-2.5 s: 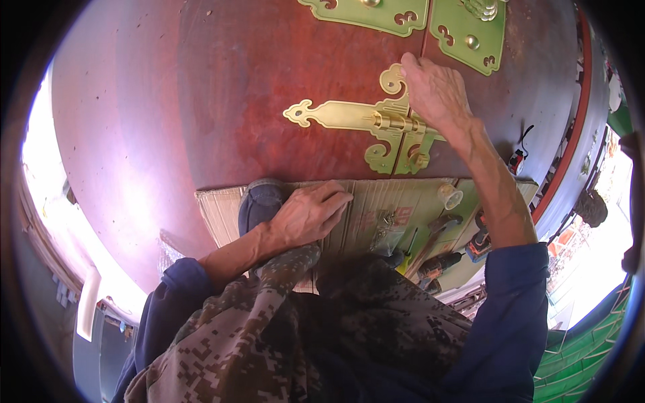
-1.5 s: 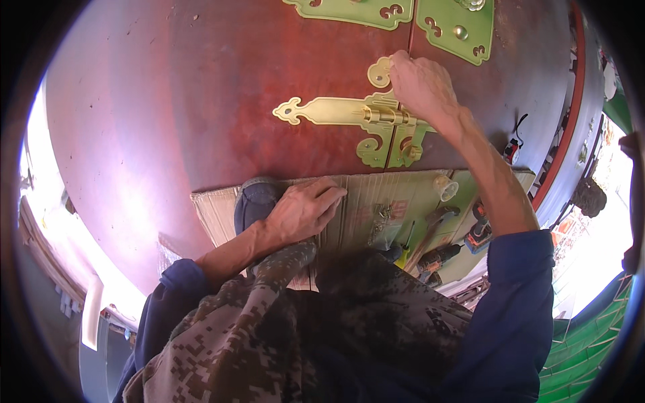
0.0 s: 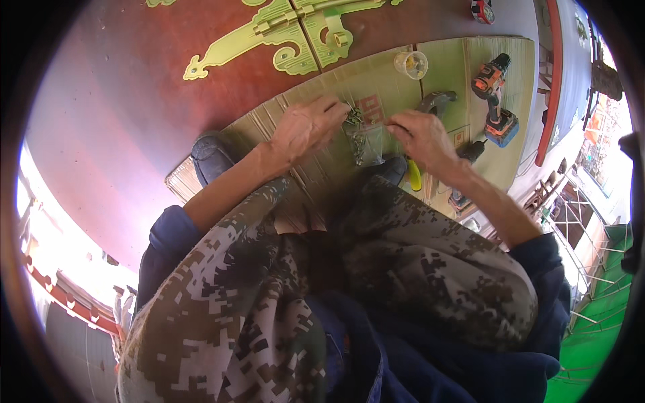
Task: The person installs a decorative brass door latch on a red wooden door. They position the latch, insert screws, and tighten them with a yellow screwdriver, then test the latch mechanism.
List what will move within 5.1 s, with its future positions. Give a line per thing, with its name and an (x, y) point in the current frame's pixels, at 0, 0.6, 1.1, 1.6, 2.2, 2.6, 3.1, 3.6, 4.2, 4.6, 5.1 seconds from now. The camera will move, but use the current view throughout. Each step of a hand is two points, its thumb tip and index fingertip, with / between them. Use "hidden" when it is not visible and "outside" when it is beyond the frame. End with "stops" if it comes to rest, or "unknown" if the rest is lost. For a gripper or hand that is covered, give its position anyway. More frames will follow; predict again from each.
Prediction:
small brass screw: hidden (349, 101) (253, 0) outside outside outside outside outside outside outside outside
left hand: (336, 120)/(343, 110) (341, 118)/(347, 96) (254, 18)/(255, 8) (241, 10)/outside (245, 10)/(240, 4) (241, 8)/(243, 3) (240, 9)/(244, 2) (248, 7)/(242, 5) (268, 5)/outside (254, 10)/(250, 3) (243, 8)/(237, 7)
right hand: (389, 126)/(396, 125) (356, 102)/(350, 106) (341, 126)/(331, 132) (341, 175)/(333, 179) (358, 180)/(350, 182) (357, 180)/(349, 183) (357, 179)/(348, 183) (362, 178)/(355, 180) (368, 165)/(365, 171) (363, 174)/(358, 183) (361, 176)/(353, 185)

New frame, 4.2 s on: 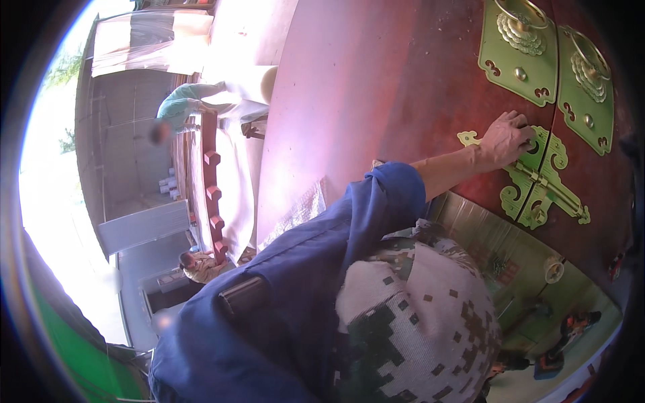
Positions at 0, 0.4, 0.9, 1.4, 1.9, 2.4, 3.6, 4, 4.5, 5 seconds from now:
small brass screw: hidden hidden hidden hidden hidden hidden hidden hidden (508, 263) (502, 194)
left hand: (526, 145)/(526, 136) (520, 140)/(522, 134) (517, 132)/(515, 127) (520, 130)/(515, 123) (510, 125)/(516, 126) (513, 122)/(505, 118) (514, 112)/(517, 114) (490, 250)/(503, 251) (503, 267)/(510, 260) (498, 200)/(503, 196)
right hand: (472, 299)/(465, 300) (465, 301)/(454, 302) (462, 300)/(452, 300) (460, 299)/(452, 295) (458, 299)/(450, 295) (454, 301)/(447, 296) (461, 301)/(461, 297) (497, 267)/(503, 265) (511, 266)/(509, 260) (505, 248)/(499, 243)

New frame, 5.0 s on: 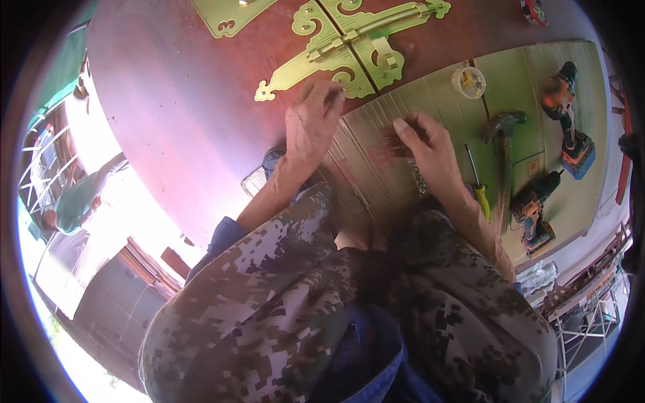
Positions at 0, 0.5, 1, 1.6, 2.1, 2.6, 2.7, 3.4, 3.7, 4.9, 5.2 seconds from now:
small brass screw: hidden hidden hidden hidden hidden hidden hidden hidden hidden (397, 139) (382, 123)
left hand: (345, 98)/(345, 90) (335, 87)/(335, 78) (335, 87)/(334, 83) (333, 88)/(331, 80) (332, 87)/(333, 81) (333, 85)/(329, 79) (335, 84)/(332, 80) (336, 86)/(328, 82) (335, 88)/(332, 83) (393, 145)/(398, 131) (397, 146)/(397, 134)
right hand: (397, 125)/(391, 127) (399, 197)/(399, 199) (405, 197)/(401, 202) (404, 194)/(400, 200) (405, 194)/(399, 200) (405, 194)/(400, 200) (405, 194)/(400, 200) (406, 194)/(400, 199) (408, 194)/(404, 195) (403, 141)/(396, 142) (408, 138)/(403, 136)

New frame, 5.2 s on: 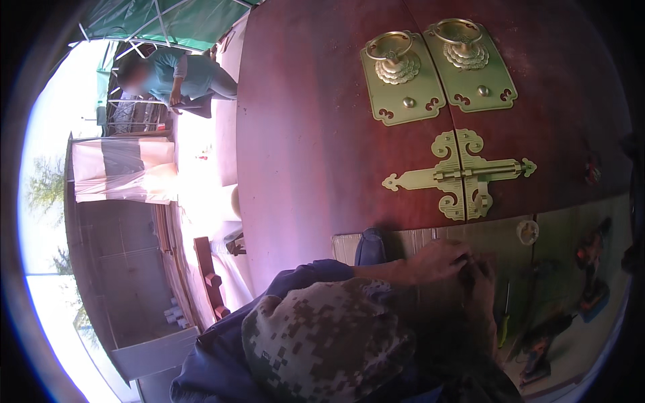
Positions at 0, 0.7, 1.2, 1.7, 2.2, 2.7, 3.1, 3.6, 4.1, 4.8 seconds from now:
small brass screw: (462, 243) (451, 208) (455, 215) (457, 212) (458, 214) (463, 210) (458, 206) (460, 206) (460, 215) (462, 214)
left hand: (462, 264)/(466, 256) (445, 211)/(447, 205) (446, 217)/(450, 209) (450, 211)/(450, 207) (450, 215)/(453, 206) (461, 220)/(460, 219) (458, 218)/(457, 209) (448, 218)/(452, 208) (445, 212)/(448, 206) (450, 213)/(451, 206)
right hand: (471, 262)/(468, 259) (459, 304)/(463, 300) (451, 312)/(454, 309) (453, 309)/(455, 307) unknown

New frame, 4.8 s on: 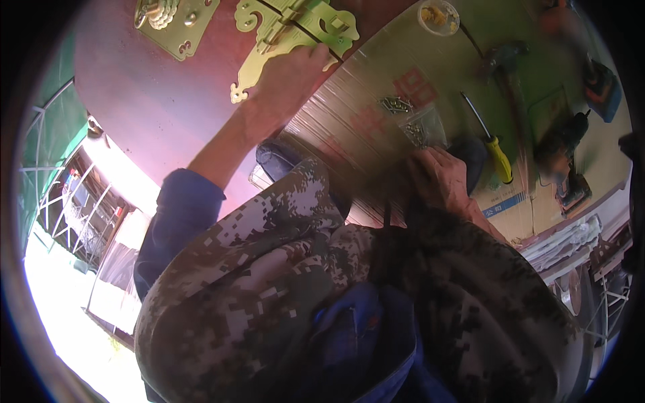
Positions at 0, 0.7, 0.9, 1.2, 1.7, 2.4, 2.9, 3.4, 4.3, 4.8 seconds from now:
brass sliding latch bolt with hasp: (309, 5) (309, 5) (309, 5) (309, 5) (309, 5) (309, 5) (303, 1) outside (302, 1) (302, 1)
small brass screw: hidden hidden hidden hidden hidden (407, 94) (402, 95) (396, 93) (351, 39) (356, 39)
left hand: (320, 67)/(314, 61) (330, 151)/(322, 153) (337, 153)/(328, 155) (341, 160)/(330, 162) (341, 146)/(336, 142) (355, 138)/(355, 131) (341, 64)/(340, 38) (331, 8)/outside (270, 74)/(275, 67) (317, 133)/(312, 125)
right hand: (412, 166)/(414, 161) (343, 63)/(352, 52) (361, 59)/(353, 49) (371, 65)/(364, 58) (383, 68)/(396, 65) (413, 110)/(413, 105) (409, 107)/(410, 101) (401, 89)/(402, 86) (357, 45)/(353, 38) (359, 42)/(359, 36)

